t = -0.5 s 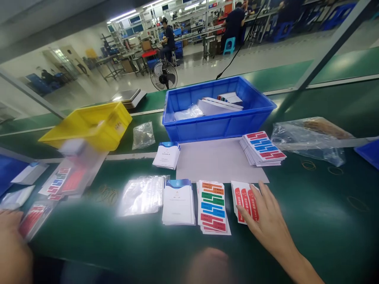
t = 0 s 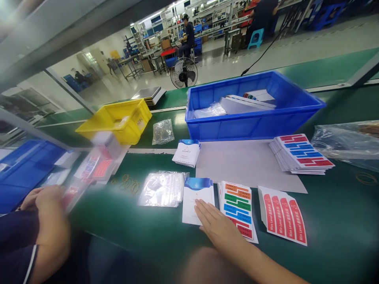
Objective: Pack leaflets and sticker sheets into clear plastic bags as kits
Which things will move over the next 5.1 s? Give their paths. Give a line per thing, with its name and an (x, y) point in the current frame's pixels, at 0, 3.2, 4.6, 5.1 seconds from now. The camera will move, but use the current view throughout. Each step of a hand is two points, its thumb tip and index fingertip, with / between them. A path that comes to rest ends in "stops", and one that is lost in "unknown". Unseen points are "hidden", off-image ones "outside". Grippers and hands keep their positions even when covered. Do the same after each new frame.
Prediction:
white and blue leaflet: (197, 201) (230, 253) hidden hidden
red sticker sheet: (284, 217) (284, 266) hidden hidden
left hand: (223, 266)/(224, 257) (242, 272)/(237, 250) (167, 203)/(170, 207) (158, 198)/(156, 197)
right hand: (198, 222)/(192, 207) outside/(280, 260) unknown

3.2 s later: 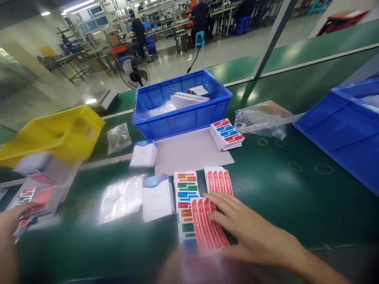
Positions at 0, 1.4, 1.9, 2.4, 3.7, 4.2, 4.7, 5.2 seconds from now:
white and blue leaflet: (181, 233) hidden hidden (197, 217) (193, 230) (249, 222) (239, 240) (227, 236)
multicolor sticker sheet: (188, 226) hidden hidden hidden hidden (202, 226) hidden hidden
red sticker sheet: (208, 225) hidden hidden (195, 241) (199, 242) (236, 244) (237, 266) (231, 264)
clear plastic bag: (121, 199) (121, 199) (121, 199) (137, 210) (187, 241) (168, 237) (182, 242) (188, 245)
left hand: (189, 244)/(186, 228) (127, 211)/(129, 214) (108, 211)/(110, 211) (140, 225)/(141, 230) (198, 257)/(205, 269) (176, 250)/(180, 270) (205, 248)/(211, 256) (211, 253)/(217, 262)

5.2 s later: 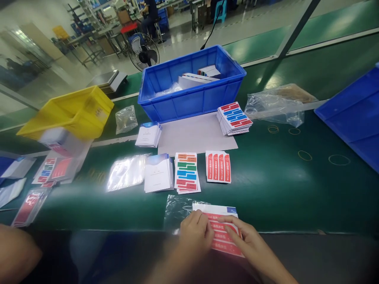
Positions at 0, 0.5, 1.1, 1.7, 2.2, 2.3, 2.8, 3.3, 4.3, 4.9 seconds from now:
red sticker sheet: (220, 233) (192, 219) (194, 217) (208, 226) (211, 232) (210, 232) (225, 168) (182, 111) stops
clear plastic bag: (184, 215) (193, 219) (194, 217) (208, 226) (211, 232) (210, 232) (224, 168) (181, 111) stops
white and blue leaflet: (158, 173) (158, 173) (158, 173) (158, 173) (158, 173) (158, 173) (158, 173) (158, 173) (148, 209) (152, 210)
left hand: (203, 222)/(207, 229) (189, 214)/(185, 234) (193, 220)/(192, 239) (208, 233)/(205, 234) (209, 233)/(206, 244) (212, 241)/(209, 247) (161, 190)/(159, 183) (140, 191)/(140, 190) (141, 204)/(149, 198) (152, 207)/(154, 200)
right hand: (225, 224)/(215, 220) (231, 233)/(228, 207) (203, 270)/(204, 228) (227, 225)/(219, 233) (218, 234)/(212, 241) (212, 236)/(211, 245) (235, 155)/(232, 158) (191, 86)/(193, 84) (174, 182)/(170, 183) (193, 157)/(191, 159)

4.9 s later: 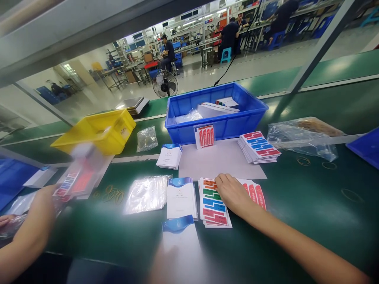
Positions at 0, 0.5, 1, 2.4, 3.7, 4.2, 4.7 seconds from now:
white and blue leaflet: (182, 247) (183, 250) (207, 235) (202, 232) hidden (231, 222) (229, 232)
multicolor sticker sheet: (213, 203) (213, 202) (219, 255) (214, 227) hidden (193, 234) hidden
red sticker sheet: (253, 194) (253, 194) (253, 194) (217, 251) hidden (221, 242) (230, 257)
clear plastic bag: (147, 194) (147, 194) (147, 194) (147, 194) (148, 195) (178, 201) (212, 224)
left hand: (182, 243)/(182, 233) (183, 245)/(183, 232) (215, 257)/(210, 236) (221, 257)/(219, 233) (152, 203)/(154, 205) (177, 214)/(179, 218) (219, 251)/(223, 261)
right hand: (220, 185)/(217, 187) (220, 185)/(216, 187) (224, 232)/(227, 235) (231, 275)/(223, 247) unknown

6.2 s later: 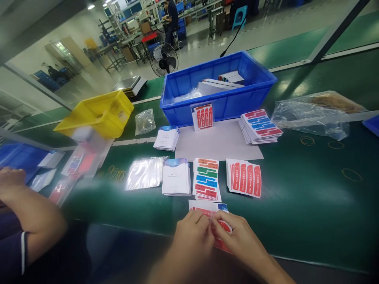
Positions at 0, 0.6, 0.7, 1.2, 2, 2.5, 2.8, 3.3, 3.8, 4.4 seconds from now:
white and blue leaflet: (216, 207) (243, 226) (245, 224) (256, 235) (242, 228) (227, 224) hidden hidden hidden hidden
red sticker sheet: (216, 229) (242, 227) (244, 226) (241, 246) (235, 249) (221, 244) (194, 235) (193, 232) (196, 231) (217, 224)
clear plastic bag: (203, 219) (121, 219) (126, 213) (186, 223) (185, 225) (188, 222) (195, 236) (195, 234) (198, 232) (217, 225)
left hand: (206, 227)/(209, 234) (116, 237)/(118, 246) (127, 234)/(129, 243) (200, 232)/(205, 242) (207, 230)/(212, 236) (210, 235)/(215, 243) (191, 228)/(191, 245) (192, 233)/(192, 251) (195, 236)/(196, 250) (210, 228)/(214, 231)
right hand: (213, 218)/(212, 229) (248, 233)/(248, 205) (242, 234)/(235, 220) (240, 248)/(231, 243) (237, 242)/(226, 240) (225, 233)/(213, 231) (254, 239)/(231, 233) outside/(195, 253) (206, 258)/(201, 233) (238, 233)/(232, 236)

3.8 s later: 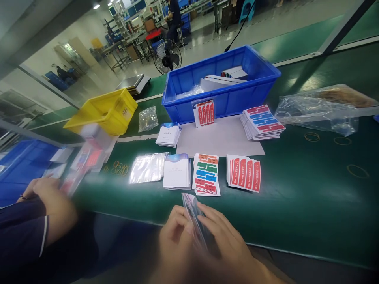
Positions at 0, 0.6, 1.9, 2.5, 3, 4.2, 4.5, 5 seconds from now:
red sticker sheet: (194, 221) (215, 216) (205, 139) (208, 113) stops
clear plastic bag: (195, 221) (215, 216) (204, 139) (207, 113) stops
white and blue leaflet: (176, 171) (176, 171) (176, 171) (176, 180) (177, 183) (172, 176) (177, 175) (183, 186)
multicolor sticker sheet: hidden hidden (203, 173) (203, 173) (204, 174) (204, 173) (190, 185) (197, 202)
left hand: (191, 223)/(192, 235) (206, 216)/(209, 219) (174, 187)/(163, 167) (171, 197)/(178, 187) (171, 194)/(172, 199) (157, 188)/(158, 189) (160, 188)/(163, 191) (174, 197)/(180, 194)
right hand: (202, 244)/(197, 221) (234, 223)/(226, 224) (204, 124)/(202, 125) (209, 151)/(209, 148) (214, 157)/(220, 160) (219, 159)/(221, 164) (205, 166)/(211, 174) (208, 176)/(213, 180)

